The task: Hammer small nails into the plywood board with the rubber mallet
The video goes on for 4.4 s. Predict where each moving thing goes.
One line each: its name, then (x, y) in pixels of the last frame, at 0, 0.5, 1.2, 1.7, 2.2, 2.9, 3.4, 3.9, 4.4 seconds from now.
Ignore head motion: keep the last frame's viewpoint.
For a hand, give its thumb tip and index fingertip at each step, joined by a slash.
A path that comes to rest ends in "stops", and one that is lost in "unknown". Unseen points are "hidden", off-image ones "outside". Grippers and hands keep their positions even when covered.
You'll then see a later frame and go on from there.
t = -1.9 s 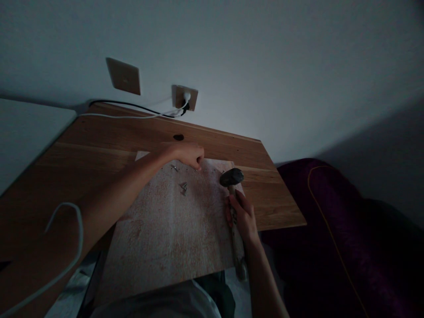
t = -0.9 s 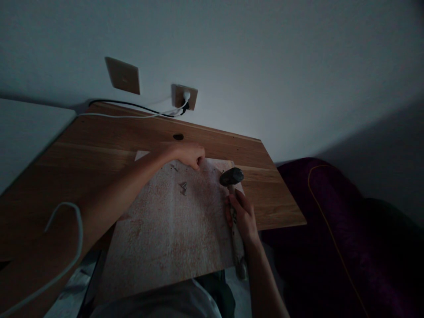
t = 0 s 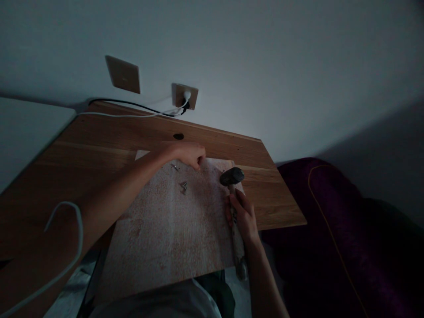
rubber mallet with wooden handle: (232, 192) (232, 192) (232, 192) (232, 192) (232, 192) (207, 177) (210, 192) (210, 199) (210, 199)
left hand: (196, 168)/(197, 169) (197, 169)/(195, 169) (201, 168)/(201, 167) (204, 170)/(198, 170) (200, 171)/(203, 167) (192, 150)/(195, 142) (190, 156)/(191, 147) (175, 169)/(179, 164) (181, 163)/(183, 166)
right hand: (228, 192)/(228, 201) (229, 192)/(228, 201) (229, 192)/(228, 201) (229, 192)/(228, 202) (228, 192)/(229, 202) (201, 175)/(202, 183) (204, 194)/(207, 202) (206, 202)/(208, 210) (206, 202)/(209, 211)

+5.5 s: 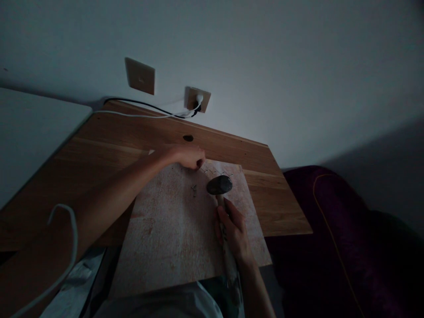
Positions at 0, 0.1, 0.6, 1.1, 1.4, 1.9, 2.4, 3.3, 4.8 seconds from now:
rubber mallet with wooden handle: (221, 202) (221, 202) (221, 202) (220, 202) (221, 202) (221, 202) (221, 202) (220, 202) (207, 179)
left hand: (194, 167)/(197, 173) (194, 167)/(197, 173) (195, 169)/(198, 174) (193, 167)/(198, 173) (193, 169)/(198, 172) (201, 172)/(196, 172) (200, 171)/(194, 172) (199, 170)/(195, 171) (198, 153)/(189, 156)
right hand: (216, 205)/(217, 215) (217, 205)/(217, 214) (216, 205)/(216, 213) (216, 205)/(216, 213) (217, 205)/(216, 212) (216, 205)/(215, 208) (217, 205)/(216, 211) (216, 205)/(216, 213) (202, 180)/(203, 186)

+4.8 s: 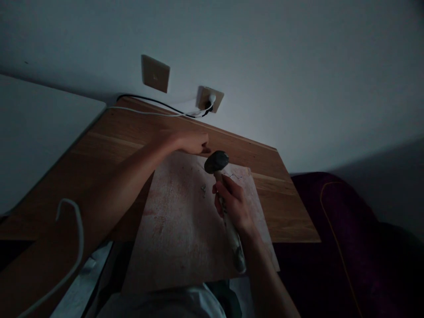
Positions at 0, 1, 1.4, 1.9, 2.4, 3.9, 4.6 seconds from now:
rubber mallet with wooden handle: (219, 180) (236, 202) stops
left hand: (209, 153)/(200, 156) (203, 191)/(201, 187) (200, 175)/(202, 180) (198, 176)/(197, 173) (204, 184)/(199, 178) (197, 165)/(197, 169) (201, 168)/(200, 171)
right hand: (215, 182)/(215, 188) (232, 203)/(230, 213) stops

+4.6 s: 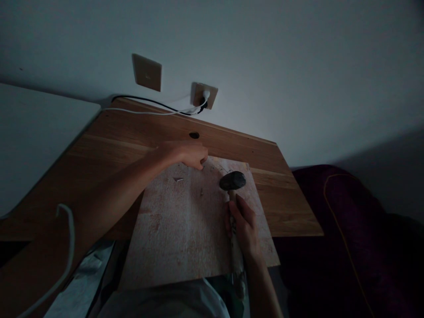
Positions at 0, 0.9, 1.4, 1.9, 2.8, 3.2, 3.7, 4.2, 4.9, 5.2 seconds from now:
rubber mallet with wooden handle: (233, 198) (232, 198) (233, 198) (233, 198) (226, 187) (211, 174) (217, 177) (222, 180) (212, 182) (222, 200)
left hand: (197, 165)/(197, 168) (199, 165)/(194, 166) (197, 165)/(193, 164) (195, 166)/(193, 166) (193, 165)/(194, 166) (188, 155)/(188, 154) (199, 162)/(193, 161) (196, 165)/(196, 164) (193, 151)/(188, 151) (197, 158)/(192, 159)
right hand: (228, 199)/(228, 208) (228, 200)/(228, 208) (228, 199)/(228, 209) (228, 198)/(227, 209) (221, 188)/(221, 198) (205, 176)/(207, 182) (211, 177)/(212, 187) (216, 180)/(217, 190) (207, 183)/(207, 190) (217, 202)/(217, 212)

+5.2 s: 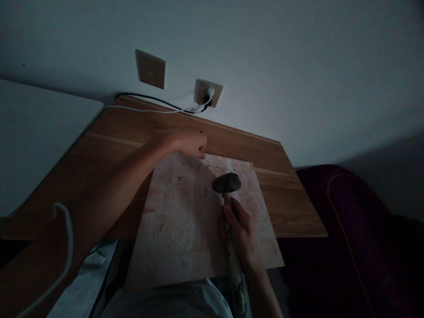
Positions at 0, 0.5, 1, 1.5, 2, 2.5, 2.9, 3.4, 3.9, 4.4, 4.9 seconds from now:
rubber mallet with wooden handle: (227, 201) (229, 201) (227, 223) (237, 218) (242, 220) stops
small metal nail: (205, 191) (205, 191) (205, 191) (205, 191) hidden hidden hidden hidden (195, 163) (194, 164) (198, 165)
left hand: (202, 158)/(196, 159) (208, 166)/(207, 168) (211, 158)/(210, 158) (208, 172)/(211, 173) (206, 176)/(212, 181) (208, 179)/(212, 184) (209, 186)/(211, 190) (197, 155)/(202, 157) (192, 161)/(192, 160) (192, 162)/(192, 162) (195, 164)/(195, 164)
right hand: (223, 203)/(223, 213) (224, 204)/(223, 209) (225, 227)/(218, 221) (232, 220)/(226, 218) (238, 221)/(231, 220) (241, 226)/(233, 220) (238, 226)/(232, 219) (238, 226)/(233, 228) (238, 224)/(233, 227) (238, 225)/(233, 229) (237, 224)/(230, 219)

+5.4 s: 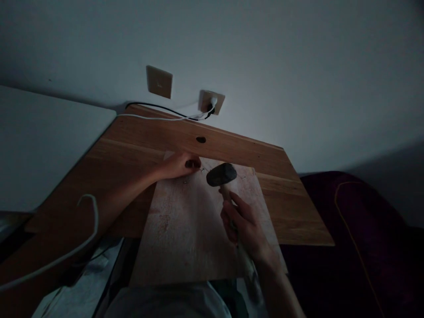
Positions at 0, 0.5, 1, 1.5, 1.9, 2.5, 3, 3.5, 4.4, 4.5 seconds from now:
rubber mallet with wooden handle: (226, 195) (240, 181) (225, 178) (219, 177) (213, 178) (216, 179) (211, 180) (216, 194) stops
left hand: (197, 169)/(199, 169) (196, 170)/(200, 170) (195, 169)/(195, 169) (196, 170)/(196, 167) (196, 175)/(198, 161) (195, 169)/(195, 170) (196, 177)/(197, 161) (184, 180)/(184, 182) (180, 168)/(181, 168) (180, 168)/(181, 168)
right hand: (225, 197)/(221, 191) (227, 190)/(231, 198) (221, 186)/(218, 190) (216, 186)/(214, 190) (210, 188)/(209, 191) (211, 189)/(210, 192) (206, 189)/(206, 193) (214, 205)/(211, 208) stops

